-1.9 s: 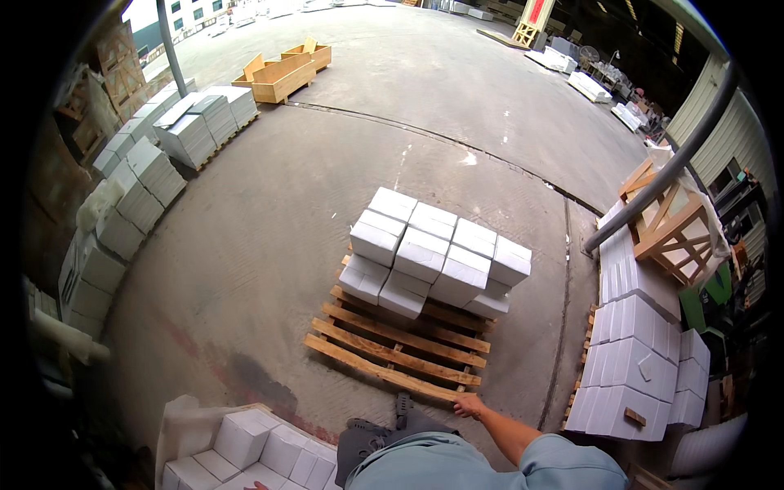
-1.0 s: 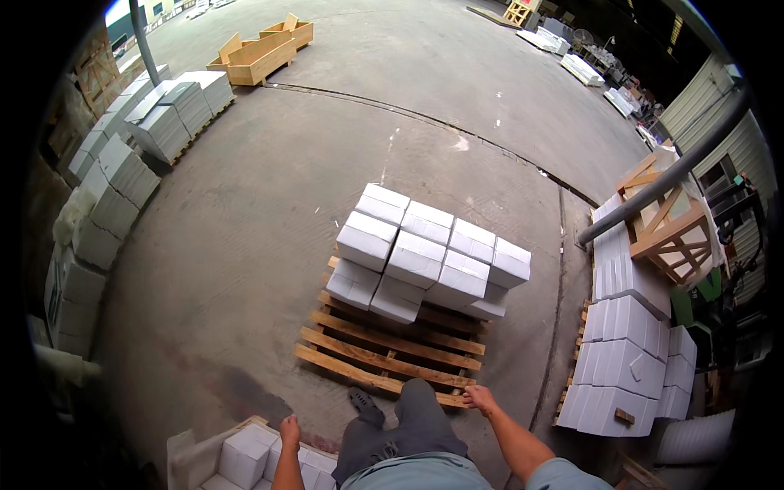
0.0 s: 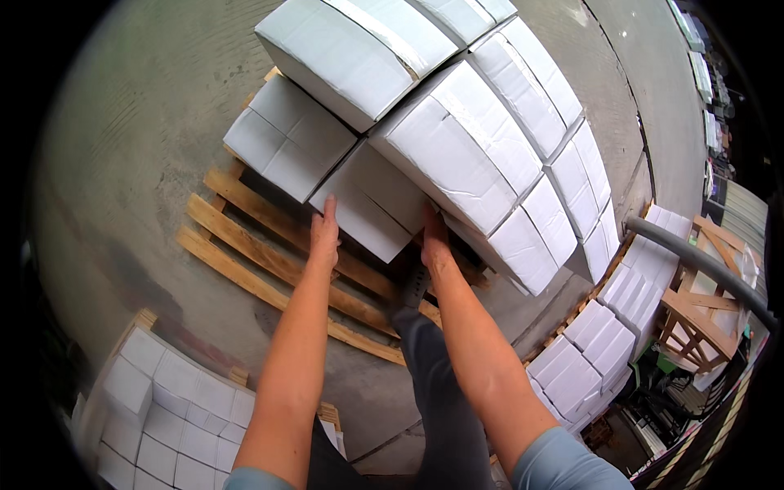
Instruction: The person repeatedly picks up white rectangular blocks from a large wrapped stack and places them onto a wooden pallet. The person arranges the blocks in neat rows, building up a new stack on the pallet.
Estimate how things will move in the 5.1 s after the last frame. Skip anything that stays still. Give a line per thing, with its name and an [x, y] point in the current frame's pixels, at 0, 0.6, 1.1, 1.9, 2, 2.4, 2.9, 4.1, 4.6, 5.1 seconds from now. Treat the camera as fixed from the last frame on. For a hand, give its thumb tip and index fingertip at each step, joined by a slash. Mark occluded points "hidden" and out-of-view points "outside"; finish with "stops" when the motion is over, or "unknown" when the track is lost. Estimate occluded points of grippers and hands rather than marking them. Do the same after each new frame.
white cardboard box: [371, 202] [364, 205] [360, 206] [347, 223] [346, 224] [341, 239] [313, 364] [167, 435] [173, 423] [174, 424]
left hand: [325, 200]/[320, 213] [328, 205]/[325, 227] [324, 209]/[324, 228] [285, 221]/[303, 218] [285, 224]/[298, 220] [287, 229]/[298, 227] [283, 375]/[289, 367] [177, 450]/[186, 441] stops
right hand: [422, 203]/[419, 206] [423, 201]/[429, 207] [426, 203]/[422, 207] [401, 257]/[406, 247] [400, 260]/[404, 253] [404, 212]/[390, 212] [357, 312]/[354, 317] [157, 395]/[161, 394] [170, 385]/[177, 379] [177, 378]/[180, 386]

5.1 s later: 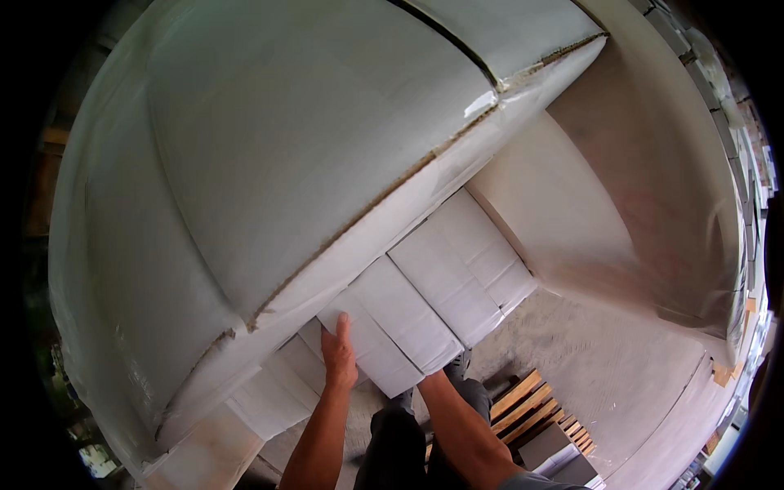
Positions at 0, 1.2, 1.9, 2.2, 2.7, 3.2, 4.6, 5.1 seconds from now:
white cardboard box: [549, 450] [549, 450] [549, 450] [549, 450] [549, 450] [549, 455] [479, 484] [436, 470]
left hand: [341, 316]/[340, 311] [378, 444]/[369, 433] [498, 430]/[481, 419] [518, 441]/[503, 430] [556, 449]/[548, 439] [571, 436]/[565, 430] [443, 464]/[442, 461] [373, 450]/[377, 448]
right hand: [434, 329]/[414, 316] outside outside outside [529, 484]/[521, 479] [542, 474]/[536, 468] [505, 488]/[493, 486] [485, 459]/[475, 456]

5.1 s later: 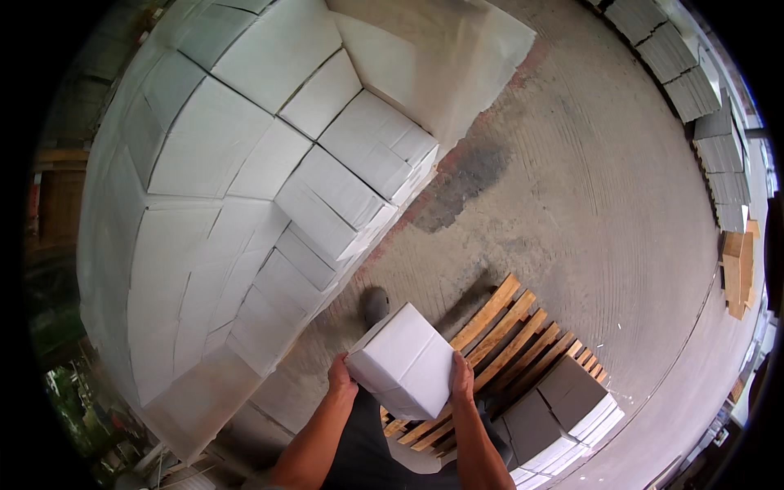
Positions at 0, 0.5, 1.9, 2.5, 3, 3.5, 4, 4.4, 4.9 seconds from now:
white cardboard box: [402, 361] [320, 314] [306, 272] [294, 259] [302, 256] stops
left hand: [345, 351]/[351, 352] [274, 298]/[280, 303] [276, 276]/[285, 278] [268, 263]/[275, 268] [250, 318]/[254, 317] [158, 332]/[143, 306] [151, 335]/[127, 311] [204, 339]/[189, 311] [319, 385]/[319, 371]
right hand: [459, 355]/[451, 356] [384, 313]/[372, 317] [365, 272]/[348, 264] [370, 269]/[364, 276] [470, 374]/[466, 376] [376, 459]/[368, 455] [364, 482]/[358, 473] outside/[355, 484] [323, 489]/[319, 479]

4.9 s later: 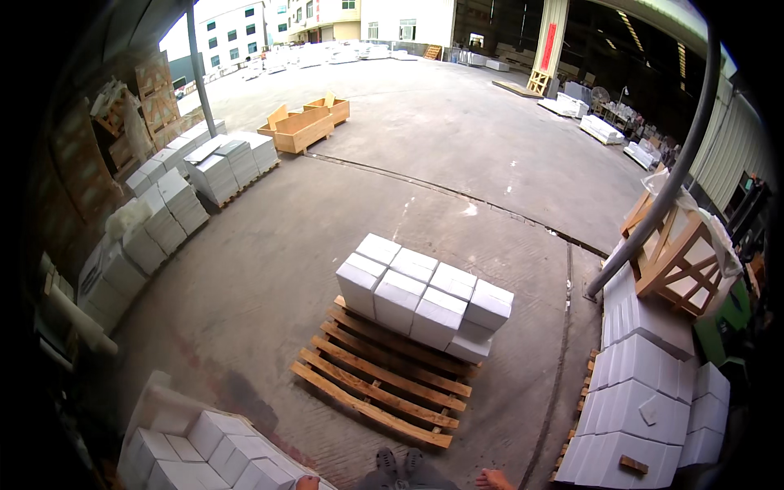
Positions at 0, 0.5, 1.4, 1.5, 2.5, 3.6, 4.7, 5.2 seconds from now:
white cardboard box: [489, 306] [489, 306] [489, 306] [489, 306] [489, 306] [486, 318] [513, 367] [448, 467]
left hand: [317, 478]/[314, 479] [339, 446]/[339, 448] [444, 446]/[438, 454] [445, 442]/[439, 449] [483, 328]/[481, 339] [465, 333]/[469, 340] [497, 402]/[500, 396] outside/[445, 477]
right hand: [482, 469]/[478, 474] outside [564, 399]/[558, 404] [563, 397]/[558, 402] [528, 306]/[528, 314] [482, 298]/[483, 307] [492, 341]/[498, 346] [423, 431]/[427, 433]

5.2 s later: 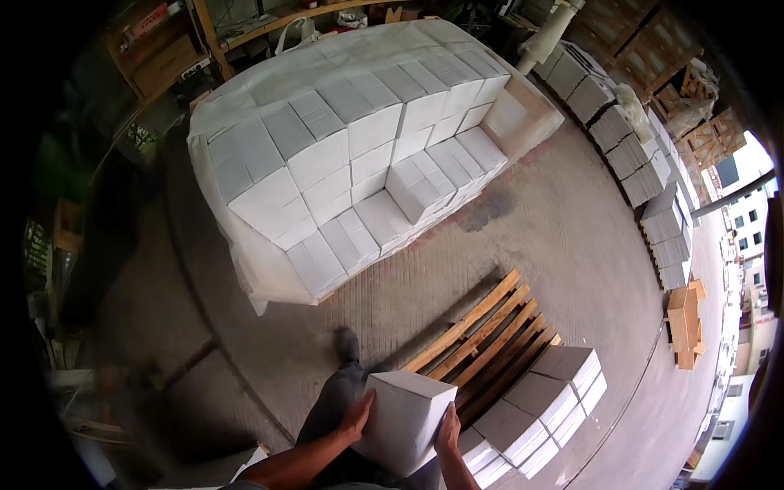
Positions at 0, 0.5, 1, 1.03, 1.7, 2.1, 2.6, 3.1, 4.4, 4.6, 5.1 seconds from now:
white cardboard box: [405, 420] [336, 288] [315, 249] [311, 248] [312, 249] [309, 250] [314, 255] stops
left hand: [369, 391]/[376, 399] [316, 295]/[320, 301] [312, 265]/[299, 270] [311, 266]/[298, 269] [306, 289]/[323, 294] [300, 284]/[311, 289] [320, 287]/[322, 300] [321, 328]/[323, 333] [369, 425]/[361, 419] [388, 427]/[379, 421] [450, 450]/[440, 446]
right hand: [452, 405]/[440, 403] [380, 271]/[374, 274] [341, 236]/[333, 246] [338, 236]/[331, 248] [356, 271]/[337, 275] [347, 277]/[333, 275] [419, 302]/[413, 311] [400, 404]/[393, 409] outside outside outside

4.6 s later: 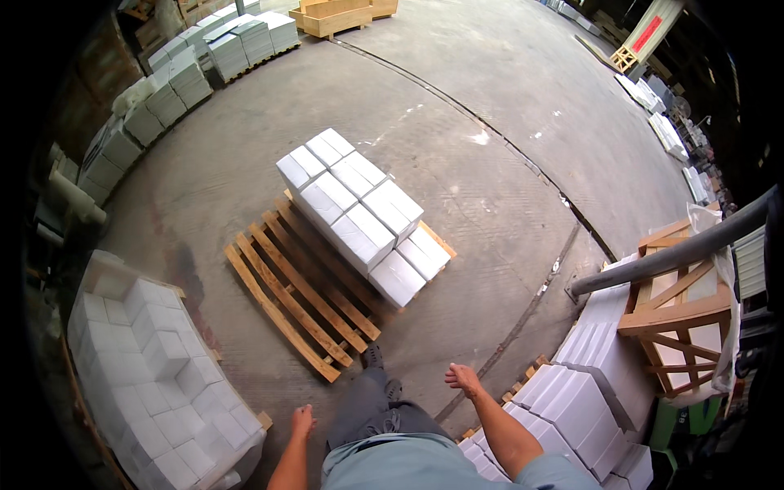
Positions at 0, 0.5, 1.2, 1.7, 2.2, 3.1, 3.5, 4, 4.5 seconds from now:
white cardboard box: [397, 279] [397, 279] [397, 283] [392, 296] [393, 299] [386, 354] [349, 360] [241, 395] [202, 410]
left hand: [309, 405]/[310, 409] [339, 342]/[342, 347] [384, 282]/[382, 291] [369, 302]/[374, 308] [368, 295]/[372, 301] [353, 368]/[371, 371] [308, 377]/[328, 374] [218, 415]/[232, 412] [192, 424]/[206, 427]
right hand: [454, 364]/[451, 369] [462, 341]/[460, 348] [405, 277]/[415, 267] [396, 284]/[405, 283] [398, 264]/[401, 270] [386, 311]/[395, 324] [337, 315]/[351, 323] [224, 359]/[235, 363] [180, 389]/[185, 389]

